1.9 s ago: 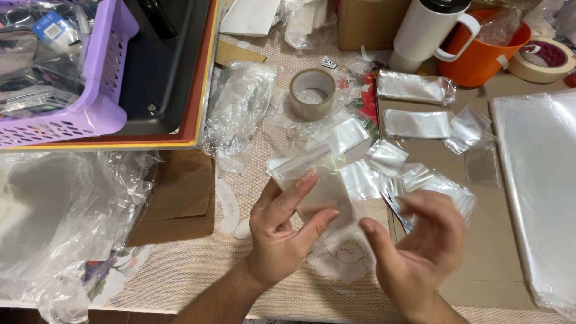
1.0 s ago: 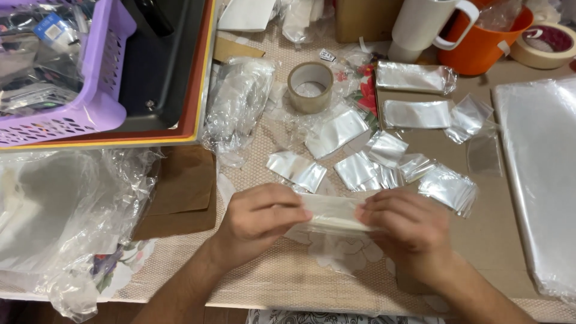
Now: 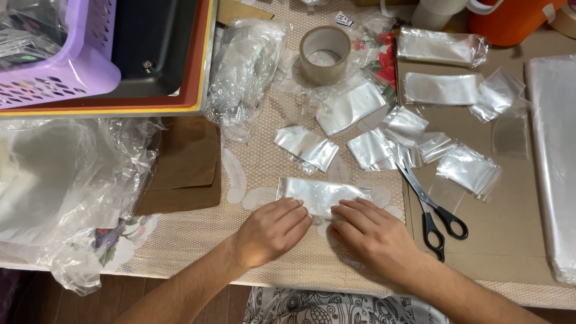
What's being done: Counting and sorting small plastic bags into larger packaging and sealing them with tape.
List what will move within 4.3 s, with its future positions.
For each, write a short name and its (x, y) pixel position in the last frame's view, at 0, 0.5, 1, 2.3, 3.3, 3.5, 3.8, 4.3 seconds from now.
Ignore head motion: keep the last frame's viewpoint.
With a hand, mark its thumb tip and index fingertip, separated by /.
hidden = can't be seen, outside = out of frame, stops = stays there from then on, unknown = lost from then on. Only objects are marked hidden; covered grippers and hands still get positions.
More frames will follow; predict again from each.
clear packet of small plastic bags: (322, 197) (324, 196) (328, 198) (335, 199) (364, 168) (426, 68) (446, 35) (451, 41)
left hand: (311, 217)/(310, 221) (321, 224)/(322, 210) (307, 207)/(314, 207) (333, 249)/(338, 190) (327, 178)/(334, 169) (396, 109)/(408, 75) (438, 46)/(444, 33) (428, 71)/(428, 31)
right hand: (338, 237)/(330, 220) (333, 232)/(325, 214) (329, 232)/(333, 218) (399, 179)/(394, 171) (410, 148)/(402, 149) (558, 79)/(545, 80) (530, 94)/(530, 90) outside

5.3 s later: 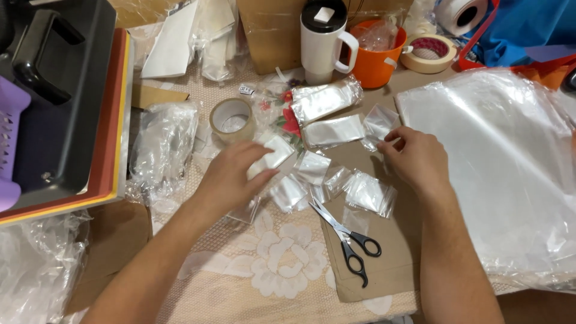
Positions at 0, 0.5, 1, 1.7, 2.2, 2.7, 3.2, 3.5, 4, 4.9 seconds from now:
clear packet of small plastic bags: (326, 101) (326, 101) (324, 111) (318, 109) (294, 77) (203, 160) (180, 63) (197, 89) (212, 96) (212, 96)
thick packet of small plastic bags: (323, 100) (323, 100) (320, 93) (314, 100) (294, 79) (192, 169) (180, 65) (197, 91) (212, 98) (212, 98)
left hand: (273, 175)/(275, 154) (243, 213)/(240, 196) (241, 211)/(243, 203) (233, 210)/(235, 205) (231, 212)/(233, 204) (200, 194)/(207, 174) (186, 191)/(194, 172) (197, 196)/(201, 175) (211, 199)/(204, 178) (213, 200)/(210, 186)
right hand: (380, 144)/(388, 142) (321, 173)/(314, 156) (327, 120)/(355, 90) (326, 128)/(314, 81) (308, 87)/(308, 68) (192, 166)/(196, 148) (186, 64)/(183, 41) (205, 87)/(193, 90) (260, 77)/(252, 72) (334, 154)/(336, 124)

